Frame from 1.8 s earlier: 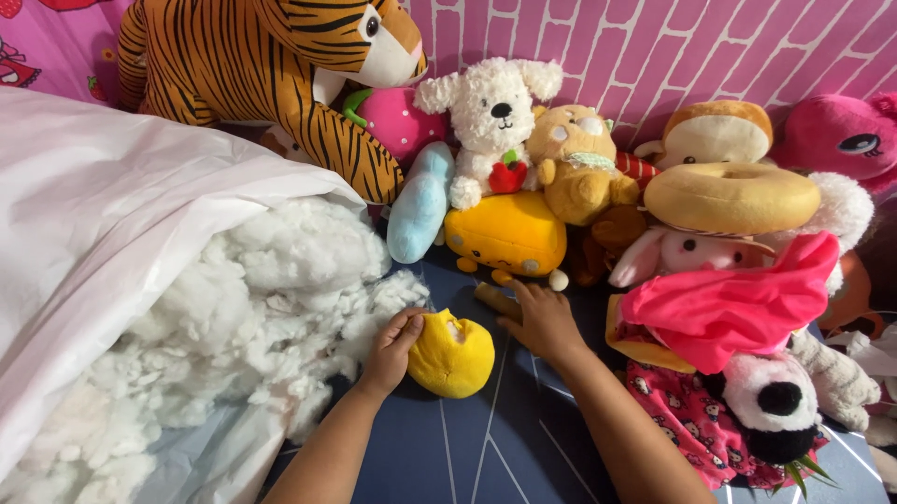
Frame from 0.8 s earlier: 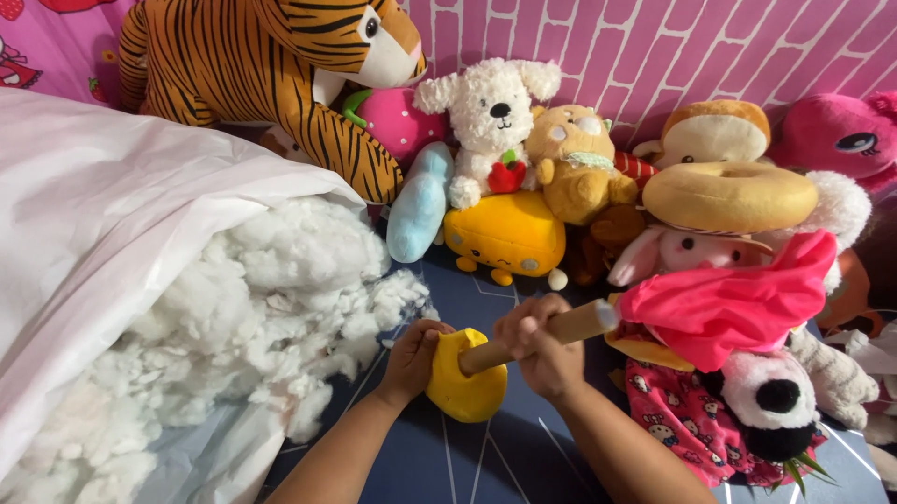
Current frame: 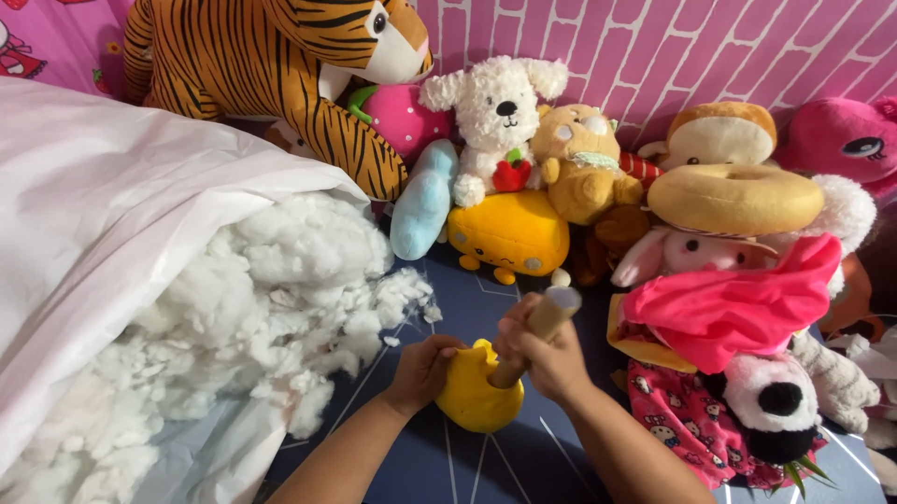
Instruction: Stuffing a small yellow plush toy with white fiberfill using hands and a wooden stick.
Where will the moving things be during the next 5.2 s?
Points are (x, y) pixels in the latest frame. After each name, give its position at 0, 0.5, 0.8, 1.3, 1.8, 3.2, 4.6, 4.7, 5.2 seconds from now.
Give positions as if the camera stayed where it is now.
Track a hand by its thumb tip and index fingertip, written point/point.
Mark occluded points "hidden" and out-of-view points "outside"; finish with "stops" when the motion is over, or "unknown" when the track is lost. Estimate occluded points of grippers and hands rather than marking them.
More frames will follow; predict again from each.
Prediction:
brown wooden stick: (533, 337) (518, 348) (545, 349) (506, 342) (495, 343) (538, 357) (528, 370) (510, 366) (532, 358)
left hand: (451, 343)/(466, 344) (442, 336)/(463, 338) (436, 335)/(455, 340) (450, 343)/(460, 346) (452, 343)/(455, 343) (471, 386)/(466, 359) (443, 355)/(463, 354) (451, 359)/(468, 354) (458, 365)/(464, 359)
right hand: (502, 326)/(519, 325) (481, 346)/(501, 348) (523, 336)/(547, 347) (469, 343)/(486, 340) (461, 349)/(474, 348) (542, 336)/(546, 343) (536, 366)/(550, 374) (501, 356)/(513, 364) (520, 340)/(533, 351)

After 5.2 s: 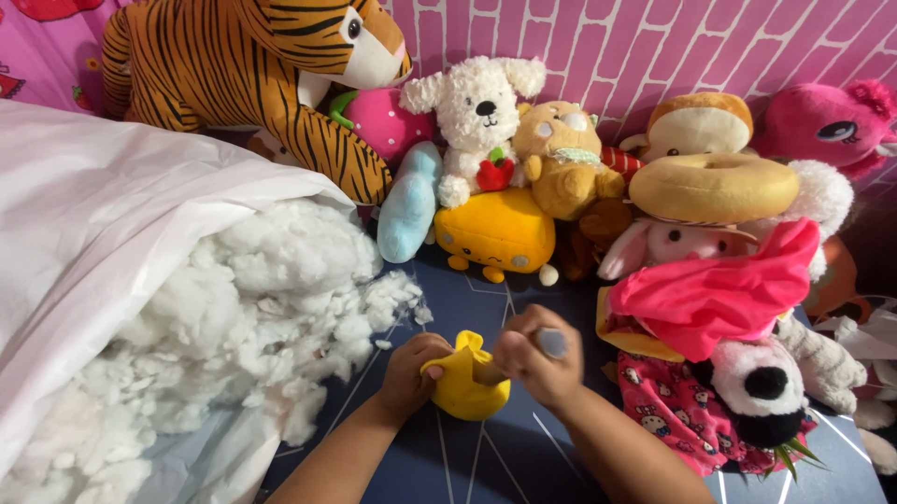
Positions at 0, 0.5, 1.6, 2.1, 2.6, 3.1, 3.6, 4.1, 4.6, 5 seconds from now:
small yellow plush toy: (469, 382) (474, 388) (463, 375) (460, 378) (466, 380) (470, 387) (463, 377) (454, 365) (450, 360) (459, 361)
brown wooden stick: (520, 357) (518, 368) (519, 367) (503, 365) (528, 362) (515, 365) (510, 359) (559, 350) (490, 286) (485, 291)
left hand: (448, 368)/(455, 361) (463, 386)/(462, 368) (437, 360)/(451, 351) (435, 350)/(451, 352) (442, 369)/(453, 357) (448, 370)/(460, 362) (438, 355)/(450, 350) (402, 339)/(436, 343) (409, 328)/(440, 328) (419, 325)/(450, 324)
right hand: (507, 340)/(520, 350) (492, 364)/(504, 370) (525, 360)/(541, 369) (500, 359)/(517, 364) (530, 349)/(549, 357) (507, 356)/(515, 356) (511, 349)/(525, 354) (648, 363)/(647, 371) (493, 302)/(495, 288) (506, 319)/(509, 310)

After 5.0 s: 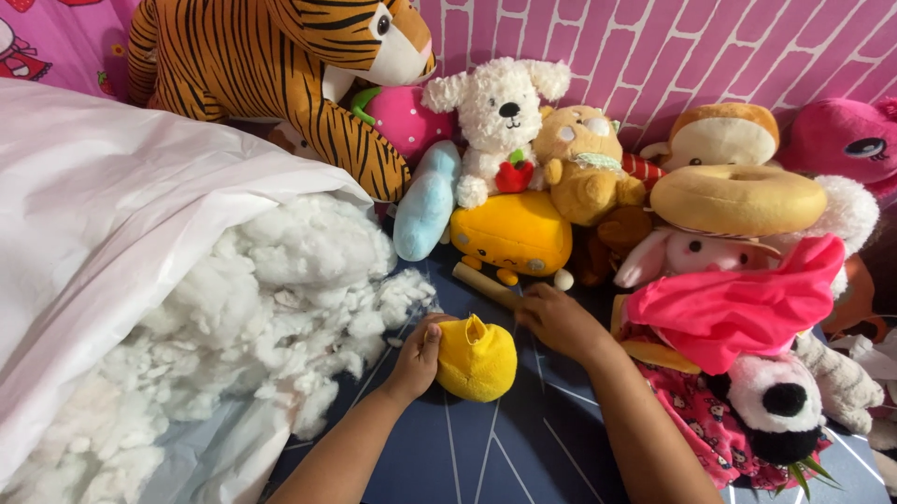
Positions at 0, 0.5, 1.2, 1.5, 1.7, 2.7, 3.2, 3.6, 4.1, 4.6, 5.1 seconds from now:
small yellow plush toy: (475, 360) (483, 391) (459, 382) (459, 382) (459, 382) (459, 382) (462, 376) (460, 366) (458, 370) (472, 377) (472, 379)
tuft of white fiberfill: hidden (410, 290) (439, 298) (453, 316) (456, 322) (502, 288) (484, 291) (496, 319) (471, 335) (474, 350) (469, 365)
left hand: (432, 322)/(462, 323) (428, 327)/(435, 312) (422, 314)/(435, 290) (432, 329)/(438, 302) (442, 332)/(441, 309) (423, 305)/(438, 286) (457, 359)/(452, 321) (447, 336)/(446, 317) (443, 319)/(445, 320) (452, 331)/(456, 328) (448, 341)/(452, 340)
right hand: (518, 320)/(521, 312) (507, 400)/(489, 373) (488, 328)/(473, 307) (453, 337)/(461, 282) (456, 334)/(450, 307) (513, 288)/(507, 270) (492, 307)/(495, 282) (504, 324)/(497, 301) (485, 344)/(467, 350) (474, 342)/(466, 330) (472, 352)/(458, 353)

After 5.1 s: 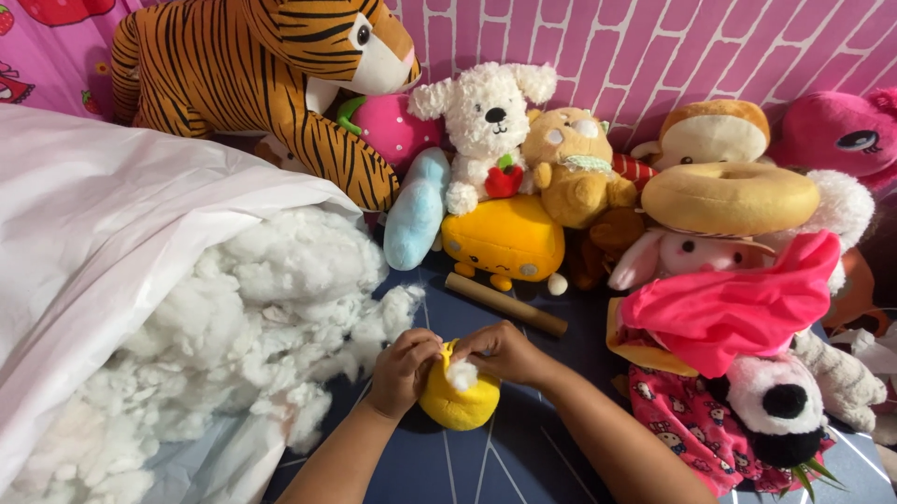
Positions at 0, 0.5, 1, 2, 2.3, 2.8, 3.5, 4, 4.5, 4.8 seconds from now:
small yellow plush toy: (460, 391) (456, 384) (446, 355) (454, 364) (459, 372) (441, 348) (435, 349) (439, 360) stops
left hand: (440, 351)/(444, 350) (458, 362)/(416, 309) (451, 345)/(433, 320) (466, 375)/(447, 337) (473, 375)/(458, 334) (452, 358)/(430, 330) (426, 325)/(427, 320) (417, 324)/(428, 326) stops
right hand: (464, 360)/(450, 362) (455, 341)/(448, 331) (482, 378)/(454, 342) (454, 351)/(443, 333) (447, 353)/(456, 341) (436, 396)/(450, 358) (441, 376)/(446, 348) (448, 392)/(443, 346) (452, 394)/(470, 368) (473, 313)/(476, 304)

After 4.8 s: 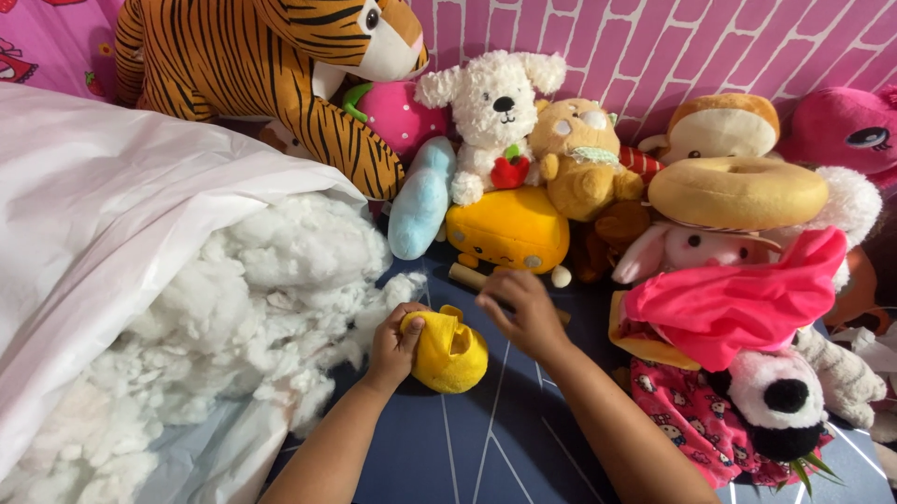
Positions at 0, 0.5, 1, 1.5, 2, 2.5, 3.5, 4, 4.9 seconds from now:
brown wooden stick: (498, 290) (549, 272) (511, 321) (484, 332) (488, 318) (507, 324) (501, 318) (513, 312) (490, 324)
left hand: (421, 313)/(431, 316) (411, 304)/(431, 314) (410, 304)/(434, 316) (418, 306)/(438, 323) (406, 308)/(431, 325) (406, 309)/(433, 322) (403, 305)/(433, 311) (413, 303)/(440, 314) (405, 302)/(434, 310)
right hand: (477, 303)/(480, 294) (529, 274)/(525, 264) (484, 337)/(494, 305) (459, 345)/(468, 322) (461, 334)/(468, 311) (477, 331)/(490, 306) (471, 329)/(473, 310) (486, 317)/(497, 300) (457, 333)/(466, 314)

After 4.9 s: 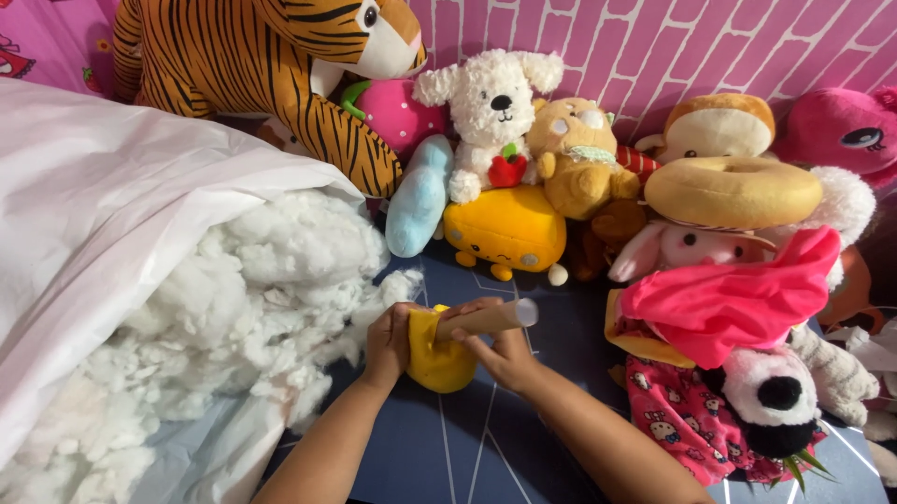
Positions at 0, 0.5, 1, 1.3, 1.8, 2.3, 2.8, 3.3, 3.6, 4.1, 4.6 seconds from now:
small yellow plush toy: (440, 351) (440, 350) (439, 348) (440, 346) (438, 352) (441, 351) (452, 355) (420, 400) (410, 395) (414, 366) (426, 350)
brown wooden stick: (485, 322) (510, 310) (524, 254) (505, 304) (510, 327) stops
tuft of white fiberfill: (401, 286) (401, 286) (401, 286) (401, 286) (401, 286) (401, 286) (401, 286) (401, 286) (401, 286) (426, 298) (439, 297)
left hand: (401, 301)/(430, 309) (394, 304)/(428, 313) (394, 307)/(427, 316) (395, 306)/(426, 315) (409, 313)/(431, 324) (417, 317)/(433, 324) (461, 366)/(449, 327) (408, 409)/(417, 367) (393, 406)/(402, 360) (403, 376)/(392, 346) (421, 355)/(416, 313)
right hand: (453, 332)/(462, 312) (488, 311)/(494, 295) (506, 275)/(524, 262) (492, 312)/(500, 281) (443, 385)/(457, 359) (454, 370)/(467, 346) (449, 388)/(469, 352) (442, 331)/(440, 300) (400, 324)/(405, 269) (419, 310)/(420, 288) (435, 317)/(447, 289)

